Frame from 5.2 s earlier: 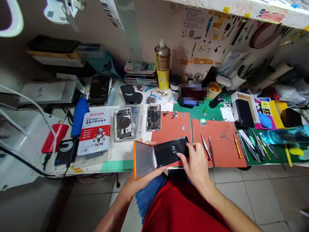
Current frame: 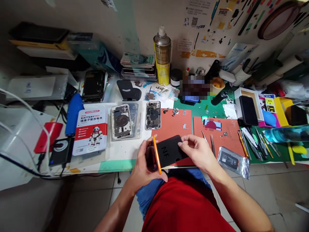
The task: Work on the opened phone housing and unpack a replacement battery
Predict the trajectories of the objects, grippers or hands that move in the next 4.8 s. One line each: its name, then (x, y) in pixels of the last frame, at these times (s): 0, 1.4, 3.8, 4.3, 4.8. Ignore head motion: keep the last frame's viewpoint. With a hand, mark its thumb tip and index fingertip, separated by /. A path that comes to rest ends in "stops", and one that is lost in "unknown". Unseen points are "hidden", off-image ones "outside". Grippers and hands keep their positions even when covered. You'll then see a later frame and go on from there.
orange and blue battery tin: (157, 155) (178, 151) (140, 58) (137, 57) (137, 57)
black replacement battery: (230, 160) (230, 160) (230, 160) (229, 159) (213, 160)
silvery antistatic bag: (234, 162) (234, 162) (234, 162) (232, 161) (217, 161)
left hand: (167, 180)/(143, 140) (175, 163)/(180, 147) (143, 62)/(141, 57) unknown
right hand: (181, 142)/(181, 145) (189, 145)/(188, 147) unknown

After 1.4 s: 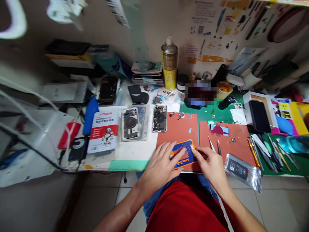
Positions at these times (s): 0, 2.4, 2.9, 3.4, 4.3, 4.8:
orange and blue battery tin: (182, 155) (148, 66) (146, 64) stops
black replacement battery: (238, 170) (238, 170) (235, 166) (218, 166) (166, 166) (164, 160)
silvery antistatic bag: (243, 172) (243, 172) (239, 168) (223, 167) (173, 164) (170, 158)
left hand: (178, 167)/(184, 150) (150, 68)/(149, 63) unknown

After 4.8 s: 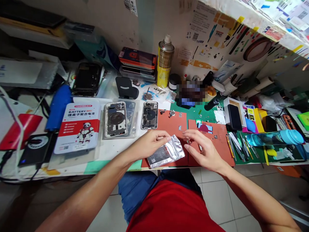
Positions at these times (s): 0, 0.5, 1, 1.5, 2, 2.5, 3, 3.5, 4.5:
black replacement battery: (160, 155) (161, 158) (163, 158) (163, 160) (160, 157) (156, 155) (155, 150) (154, 153) (162, 159)
silvery antistatic bag: (166, 152) (167, 157) (169, 157) (169, 158) (169, 159) (160, 150) (159, 148) (158, 151) (165, 156)
torn strip of silvery bag: hidden hidden hidden hidden hidden (195, 182) (225, 180) hidden hidden
left hand: (174, 139)/(173, 145) (173, 145)/(173, 150) (174, 145)/(175, 151) (177, 140)/(174, 149) (177, 140)/(176, 148) (164, 131)/(163, 137) (163, 132)/(161, 135) (160, 135)/(158, 138) (171, 140)/(169, 146)
right hand: (187, 145)/(179, 138) (177, 144)/(174, 143) (177, 146)/(177, 148) (179, 145)/(179, 152) (174, 148)/(181, 156) (197, 176)/(187, 174) (226, 171)/(224, 171) unknown

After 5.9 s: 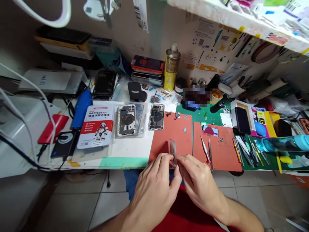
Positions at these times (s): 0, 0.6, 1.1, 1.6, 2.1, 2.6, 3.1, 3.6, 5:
black replacement battery: hidden hidden hidden hidden hidden hidden (178, 146) (177, 148) (171, 158)
silvery antistatic bag: (172, 152) (178, 150) (178, 149) (177, 148) (179, 145) (180, 144) (182, 145) (181, 147) (169, 157)
left hand: (172, 166)/(174, 165) (173, 160)/(173, 166) (175, 158)/(176, 164) (176, 153)/(177, 154) (174, 148)/(175, 154) (173, 147)/(177, 150) (183, 155)/(175, 139) (172, 152)/(177, 134) (160, 155)/(160, 157)
right hand: (180, 166)/(171, 165) (181, 162)/(176, 167) (180, 160)/(177, 158) (181, 157)/(178, 159) (185, 151)/(182, 154) (188, 146)/(183, 152) (190, 141)/(186, 146) (190, 146)/(187, 145) (179, 148)/(177, 154)

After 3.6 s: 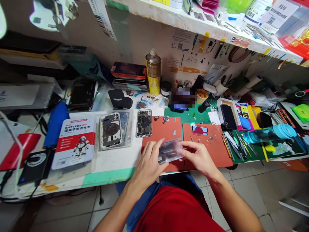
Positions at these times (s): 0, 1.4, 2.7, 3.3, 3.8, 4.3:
black replacement battery: (168, 153) (161, 164) (166, 153) (169, 150) (169, 152) (168, 158)
silvery antistatic bag: (170, 151) (158, 163) hidden hidden hidden hidden
left hand: (163, 158)/(165, 139) (149, 163)/(150, 165) (45, 60)/(68, 75) (169, 158)/(164, 142) (165, 159)/(164, 145) (162, 157)/(164, 155)
right hand: (178, 150)/(176, 149) (167, 154)/(167, 159) unknown

